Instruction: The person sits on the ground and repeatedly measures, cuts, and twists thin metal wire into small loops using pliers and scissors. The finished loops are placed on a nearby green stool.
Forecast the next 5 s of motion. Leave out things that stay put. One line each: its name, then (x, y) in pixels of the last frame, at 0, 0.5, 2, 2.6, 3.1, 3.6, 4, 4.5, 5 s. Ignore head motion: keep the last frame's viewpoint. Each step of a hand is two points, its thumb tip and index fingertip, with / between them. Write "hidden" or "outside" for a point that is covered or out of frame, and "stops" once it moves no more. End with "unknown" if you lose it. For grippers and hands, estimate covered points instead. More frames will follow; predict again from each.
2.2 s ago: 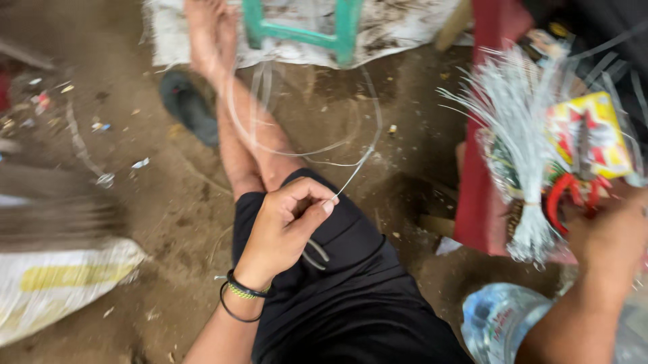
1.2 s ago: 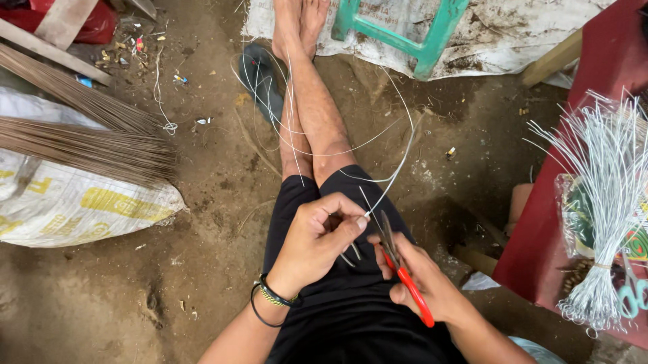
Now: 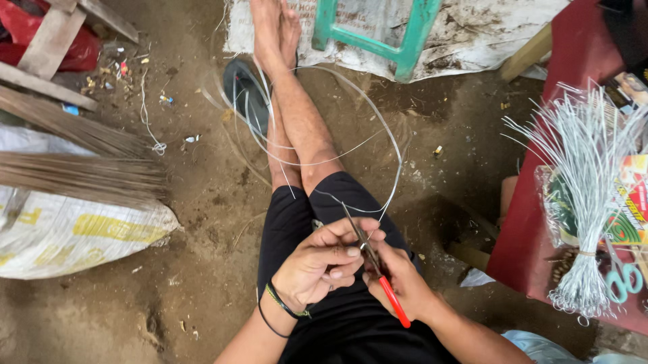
red-handled scissors: (379, 273) (413, 266) (644, 251) stops
long coiled thin wire: (324, 160) (329, 153) (272, 136) (279, 168) (278, 152) (270, 175) (272, 172) (293, 142) (272, 174)
cut-off wire piece: hidden hidden (307, 304) (435, 209) hidden hidden hidden hidden hidden
left hand: (354, 253)/(374, 223) (335, 227)/(346, 201) (290, 158)/(285, 132) (249, 146)/(255, 125) (351, 203)/(357, 186) (373, 237)/(379, 226) (347, 231)/(337, 209) (168, 233)/(188, 233) (135, 188)/(167, 190)
right hand: (366, 278)/(358, 238) (389, 286)/(397, 242) (305, 294)/(298, 289) (478, 250)/(466, 237) outside (387, 165)/(383, 140) (368, 154)/(362, 146) (452, 129)/(449, 121) (466, 174)/(464, 166)

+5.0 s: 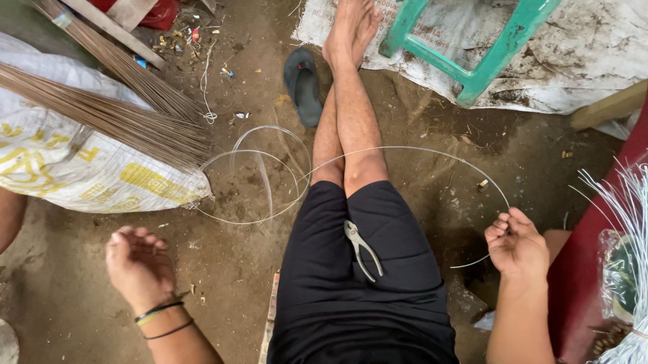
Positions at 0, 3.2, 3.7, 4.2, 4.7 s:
long coiled thin wire: (314, 170) (299, 310) (346, 283) (213, 198) (405, 114)
right hand: (514, 218)/(514, 209) (419, 218)/(406, 212) (380, 227)/(375, 213) outside outside

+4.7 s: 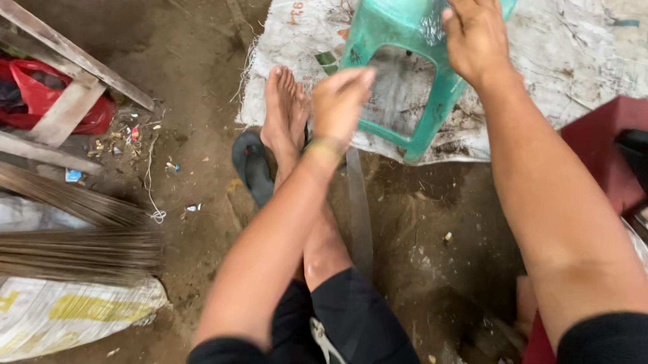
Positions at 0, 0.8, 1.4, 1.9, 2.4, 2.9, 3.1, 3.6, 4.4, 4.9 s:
long coiled thin wire: (359, 217) (358, 253) outside outside outside outside outside outside outside outside
short folded wire piece: hidden (396, 78) (316, 270) (345, 356) outside outside outside outside outside outside
left hand: (371, 83)/(373, 79) (383, 100)/(382, 110) (316, 269)/(317, 275) (339, 324)/(339, 328) outside/(342, 360) outside/(315, 363) outside/(321, 361) outside outside outside
right hand: (453, 21)/outside (442, 26)/(441, 2) (351, 271)/(342, 260) (363, 328)/(358, 318) outside outside outside outside outside outside

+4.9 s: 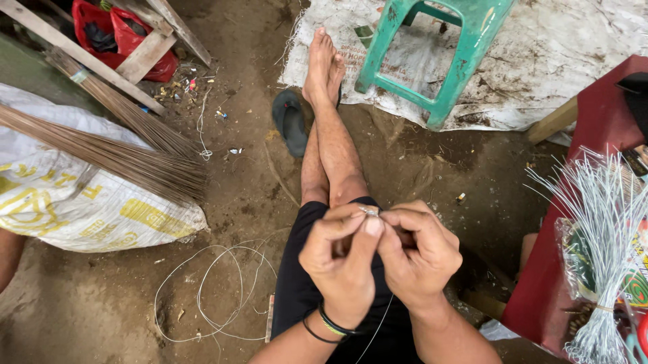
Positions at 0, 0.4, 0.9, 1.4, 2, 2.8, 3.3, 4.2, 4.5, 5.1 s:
short folded wire piece: (369, 211) (370, 223) (352, 217) (359, 242) (353, 250) (363, 239) (368, 244) (360, 265) (365, 215) (352, 212)
left hand: (373, 225)/(361, 221) (362, 225)/(354, 199) (356, 221)/(349, 215) (354, 249)/(333, 249) (352, 256)/(333, 251) (368, 245)/(362, 227) (386, 236)/(377, 224) (370, 222)/(372, 208) (372, 224)/(363, 211) (355, 217)/(352, 197)
right hand: (384, 216)/(389, 215) (378, 219)/(384, 221) (366, 221)/(375, 222) (360, 245)/(365, 243) (357, 253)/(364, 252) (373, 240)/(382, 241) (387, 234)/(396, 236) (392, 207)/(397, 208) (377, 215)/(383, 215) (361, 218)/(372, 219)

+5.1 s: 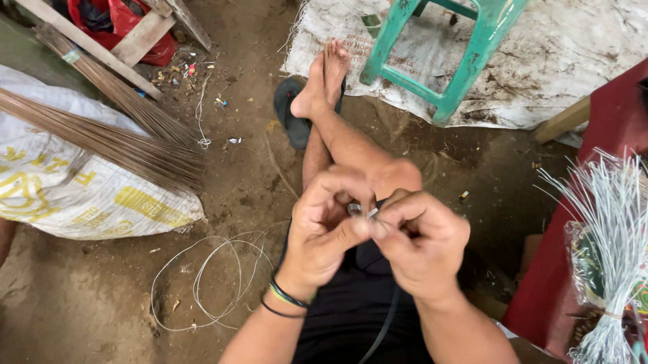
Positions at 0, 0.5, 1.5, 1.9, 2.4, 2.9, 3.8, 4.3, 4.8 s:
long coiled thin wire: (213, 281) (215, 282) (207, 298) (215, 309) outside (357, 338) (459, 153) (440, 164) (410, 236)
short folded wire piece: (364, 212) (347, 267) (351, 279) (344, 209) (423, 193) (337, 193) (418, 119) (398, 112) (403, 111)
left hand: (368, 219)/(365, 197) (369, 223)/(364, 213) (339, 217)/(337, 204) (355, 224)/(350, 222) (328, 200)/(333, 205) (321, 204)/(320, 207) (374, 141)/(374, 144) (353, 135)/(356, 139) (356, 141)/(358, 145)
right hand: (373, 218)/(384, 220) (381, 225)/(383, 222) (360, 202)/(368, 202) (358, 229)/(374, 229) (347, 229)/(350, 225) (357, 197)/(355, 184) (365, 195)/(362, 191) (376, 216)/(373, 210) (454, 223)/(459, 224)

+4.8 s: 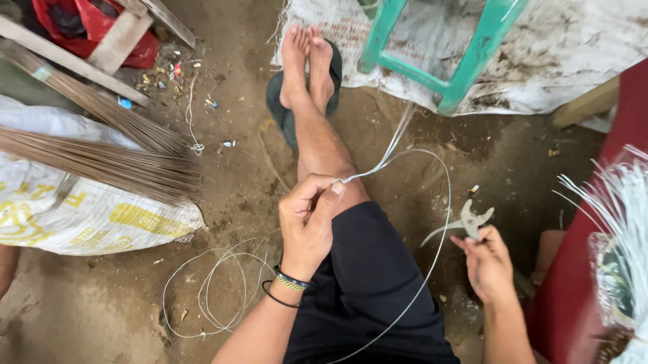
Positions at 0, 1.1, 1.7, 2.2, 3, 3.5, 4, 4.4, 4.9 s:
long coiled thin wire: (405, 308) outside outside outside outside outside stops
metal pliers: (464, 223) (359, 298) (354, 300) (355, 304) (365, 313) (372, 313) (366, 309) (370, 312) (371, 299)
short folded wire piece: (393, 145) (404, 234) (389, 233) (430, 210) (480, 324) (470, 302) (468, 281) (468, 271) (445, 243)
left hand: (338, 186)/(341, 189) (337, 303)/(335, 303) (329, 316)/(326, 318) (327, 313)/(336, 331) (353, 330)/(352, 334) (357, 338)/(354, 339) (347, 322)/(340, 323) (352, 326)/(341, 332) (357, 320)/(348, 321)
right hand: (466, 240)/(471, 242) (355, 306)/(359, 285) (348, 305)/(350, 291) (348, 289)/(350, 281) (349, 295)/(355, 285) (352, 300)/(364, 289) (355, 319)/(351, 294) (360, 317)/(361, 298) (362, 304)/(361, 289)

